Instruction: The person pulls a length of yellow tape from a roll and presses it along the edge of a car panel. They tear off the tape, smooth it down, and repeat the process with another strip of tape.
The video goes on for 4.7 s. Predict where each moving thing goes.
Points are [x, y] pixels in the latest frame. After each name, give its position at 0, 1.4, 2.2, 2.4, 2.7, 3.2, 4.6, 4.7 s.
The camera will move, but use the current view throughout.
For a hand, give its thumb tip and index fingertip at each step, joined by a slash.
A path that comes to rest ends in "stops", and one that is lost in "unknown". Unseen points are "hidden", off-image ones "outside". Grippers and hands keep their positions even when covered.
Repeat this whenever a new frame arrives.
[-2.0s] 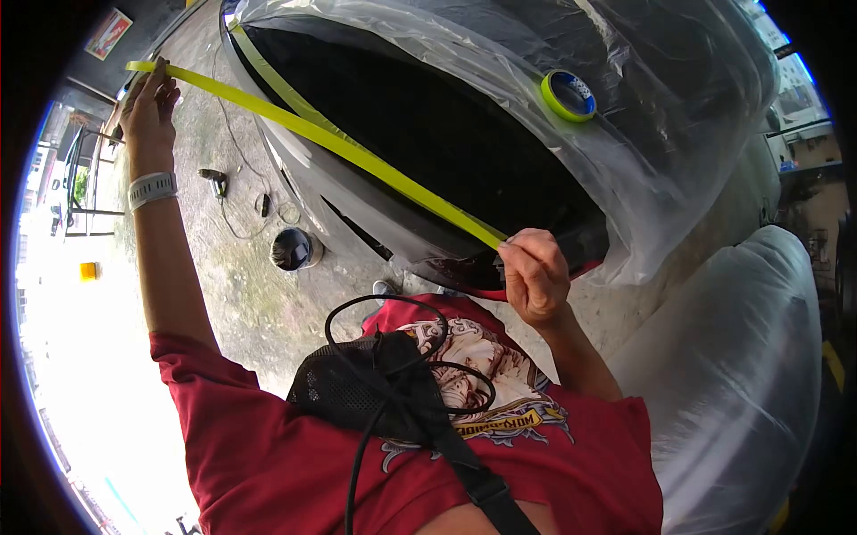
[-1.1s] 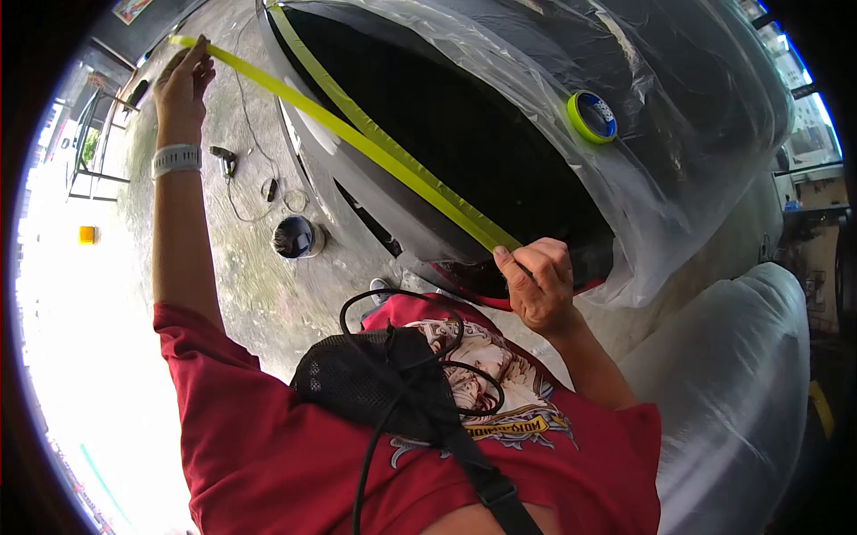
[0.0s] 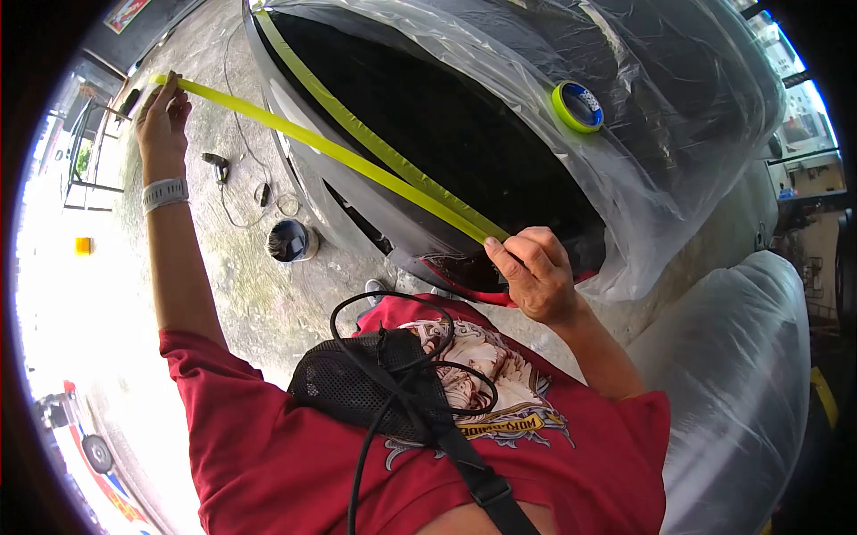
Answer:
strip of yellow masking tape: [351, 160] [345, 159] [339, 125] [341, 128] [344, 138] [343, 149] [346, 134] [348, 132]
left hand: [172, 74]/[176, 73] [178, 74]/[181, 73] [187, 23]/[190, 21] [184, 26]/[189, 30] [191, 38]/[191, 47] [188, 54]/[189, 62] [208, 28]/[211, 39] [211, 25]/[215, 35]
right hand: [499, 252]/[490, 240] [474, 274]/[475, 232] [472, 261]/[477, 229] [475, 231]/[488, 220] [464, 230]/[483, 218] [459, 229]/[480, 216] [420, 200]/[447, 190] [420, 199]/[447, 189]

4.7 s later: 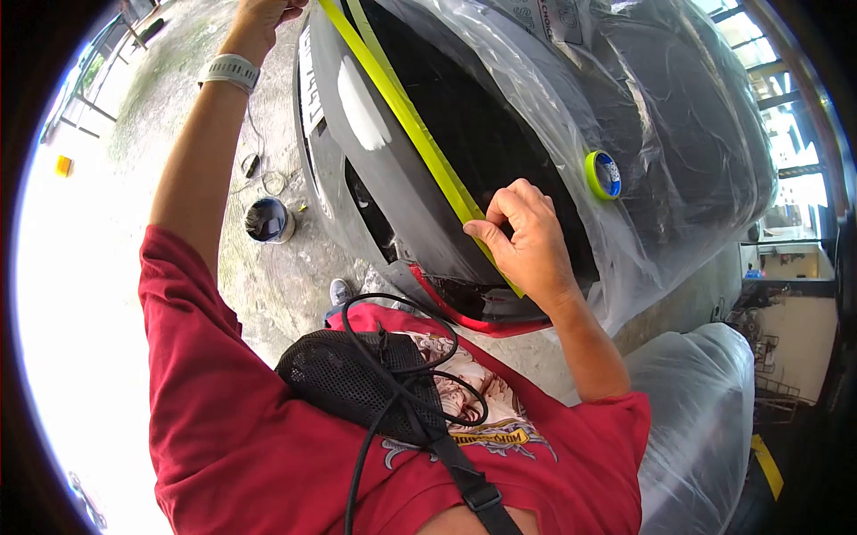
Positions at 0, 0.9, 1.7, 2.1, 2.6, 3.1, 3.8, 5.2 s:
strip of yellow masking tape: [422, 142] [415, 140] [413, 139] [412, 136] [412, 133] [408, 130] [410, 124] [404, 128]
right hand: [468, 225]/[497, 224] [470, 226]/[496, 223] [452, 204]/[482, 203] [439, 189]/[471, 187] [432, 178]/[461, 176] [423, 163]/[454, 161] [406, 133]/[438, 135] [416, 143]/[440, 128]

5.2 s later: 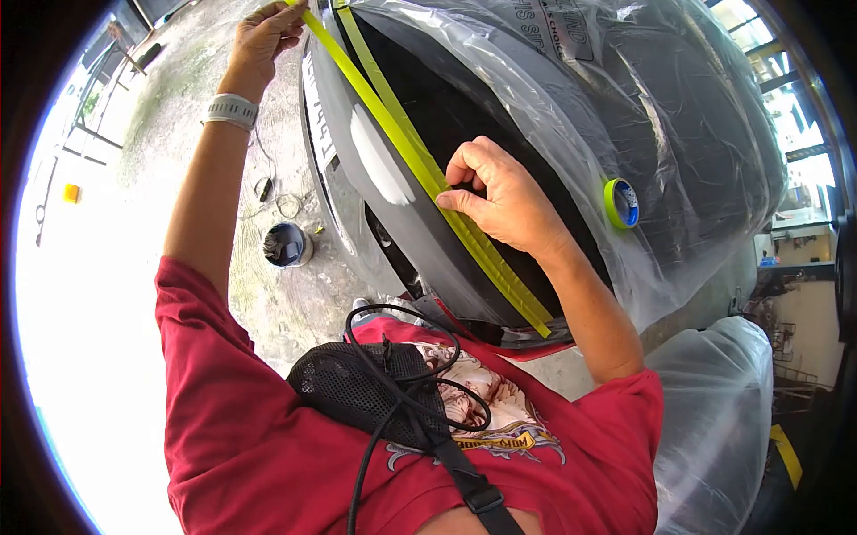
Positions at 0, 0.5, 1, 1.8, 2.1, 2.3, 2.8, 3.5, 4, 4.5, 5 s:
strip of yellow masking tape: [426, 181] [433, 186] [444, 190] [434, 175] [429, 174] [427, 173] [425, 165] [426, 172] [426, 168] [419, 149] [400, 122]
left hand: [299, 3]/[297, 15] outside outside [328, 10]/[326, 21] [331, 13]/[331, 22] [331, 14]/[330, 24] [335, 14]/[330, 25] [336, 8]/[331, 22] [331, 4]/[327, 17] outside/[331, 12] outside/[330, 0]
right hand: [439, 198]/[462, 182] [443, 206]/[463, 182] [451, 214]/[469, 189] [436, 194]/[467, 186] [431, 188]/[464, 185] [429, 187]/[463, 183] [420, 170]/[455, 172] [407, 155]/[442, 157] [386, 122]/[421, 124] [384, 113]/[418, 114] [398, 111]/[424, 110]

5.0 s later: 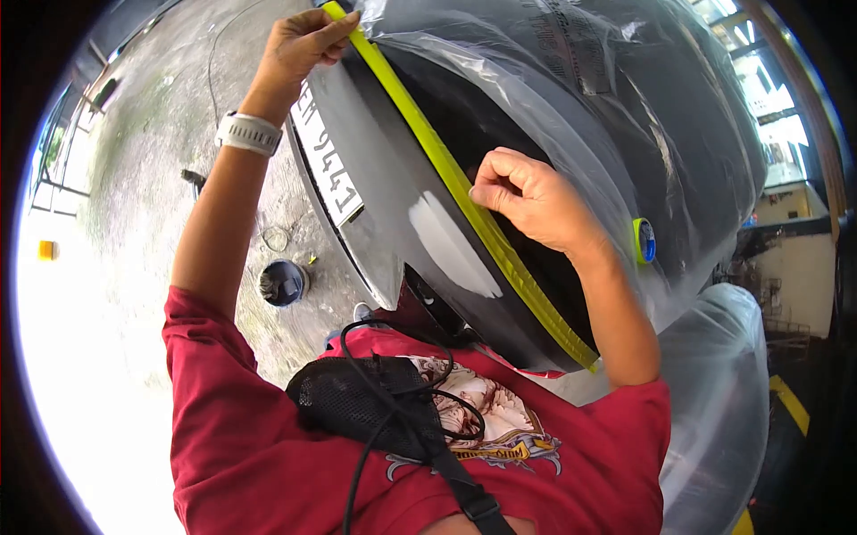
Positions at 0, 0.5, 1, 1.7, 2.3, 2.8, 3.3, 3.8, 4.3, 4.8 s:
strip of yellow masking tape: [469, 203] [498, 231] [479, 229] [472, 217] [470, 216] [467, 212] [465, 207] [462, 199] [460, 197] [458, 190]
left hand: [354, 16]/[349, 32] outside outside [368, 22]/[350, 26] [363, 28]/[349, 33] [367, 30]/[352, 32] [367, 34]/[349, 32] [368, 39]/[357, 36] [370, 41]/[356, 36] [368, 37]/[351, 29]
right hand: [469, 194]/[495, 191] [479, 229]/[500, 204] [470, 221]/[496, 200] [460, 205]/[497, 196] [454, 199]/[491, 194] [442, 181]/[478, 178] [436, 169]/[475, 167] [424, 155]/[457, 153] [421, 153]/[457, 153] [407, 133]/[444, 133]

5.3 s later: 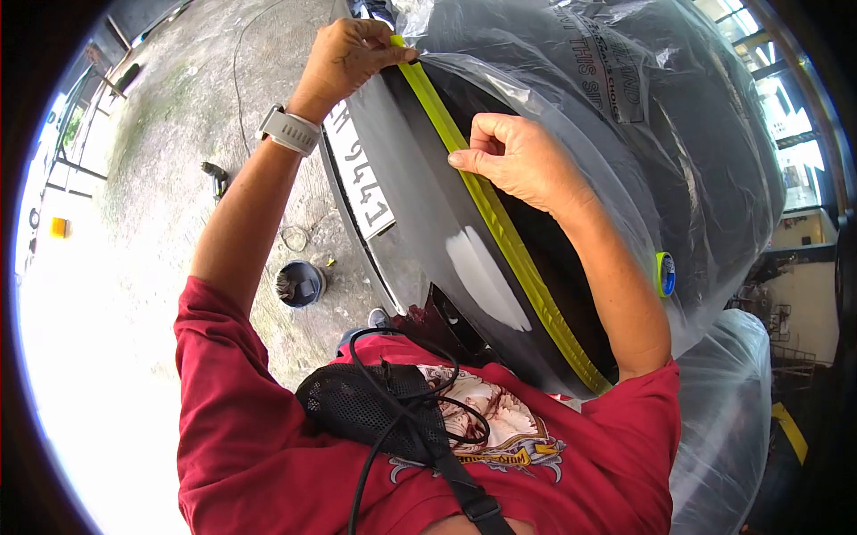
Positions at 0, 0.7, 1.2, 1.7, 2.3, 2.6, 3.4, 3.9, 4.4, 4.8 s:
strip of yellow masking tape: [494, 217] [490, 208] [492, 214] [539, 287] [547, 278] [553, 289] [539, 284] [524, 279] [528, 289] [504, 259]
left hand: [410, 50]/[394, 43] [392, 35]/[373, 30] [412, 88]/[414, 66] [519, 296]/[537, 266] [550, 338]/[571, 326] [555, 343]/[575, 337] [560, 343]/[578, 339] [554, 346]/[564, 336] [461, 354]/[459, 348] [417, 378]/[410, 371]
right hand: [450, 158]/[487, 160] [420, 106]/[458, 106] [436, 126]/[463, 96] [586, 313]/[606, 283] [576, 348]/[594, 334] [581, 352]/[598, 338] [561, 333]/[560, 332] [560, 330]/[557, 329] [568, 341]/[565, 339] [567, 329]/[565, 326]

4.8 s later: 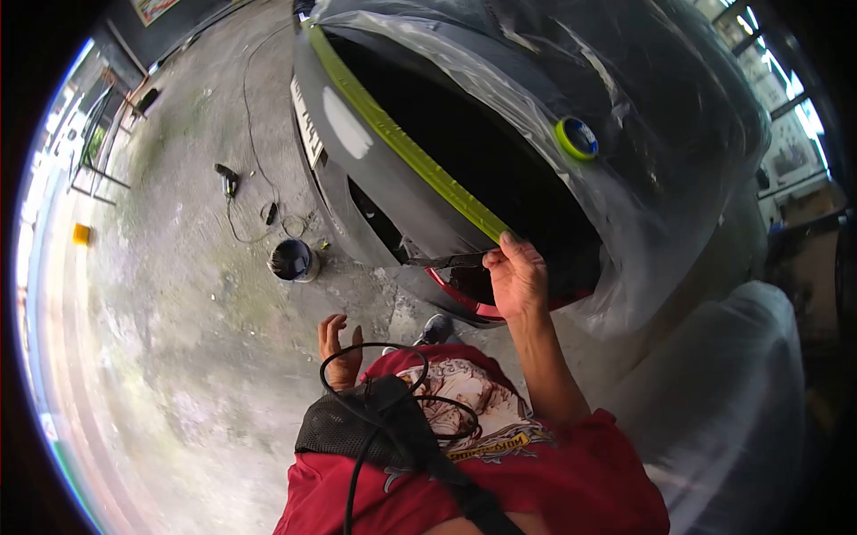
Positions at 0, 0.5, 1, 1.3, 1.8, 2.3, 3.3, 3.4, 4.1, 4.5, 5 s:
strip of yellow masking tape: [396, 142] [402, 133] [386, 125] [385, 116] [392, 97] [400, 101] [386, 126] [384, 127] [383, 142] [389, 154] [389, 154]
left hand: [357, 327]/[344, 313] [348, 375]/[338, 364] [359, 384]/[348, 379] [367, 403]/[357, 401] [341, 412]/[332, 411] [337, 411]/[329, 410] [349, 390]/[338, 387] [351, 385]/[339, 383] [365, 387]/[353, 385] [371, 383]/[360, 380] [385, 385]/[376, 383]
right hand: [506, 232]/[506, 231] [477, 226]/[486, 222] [418, 194]/[429, 187] [372, 140]/[381, 133] [367, 114]/[378, 111] [371, 126]/[384, 116] [402, 170]/[409, 162] [392, 164]/[398, 156] [458, 207]/[462, 190] [566, 161]/[572, 141] [572, 155]/[571, 146]

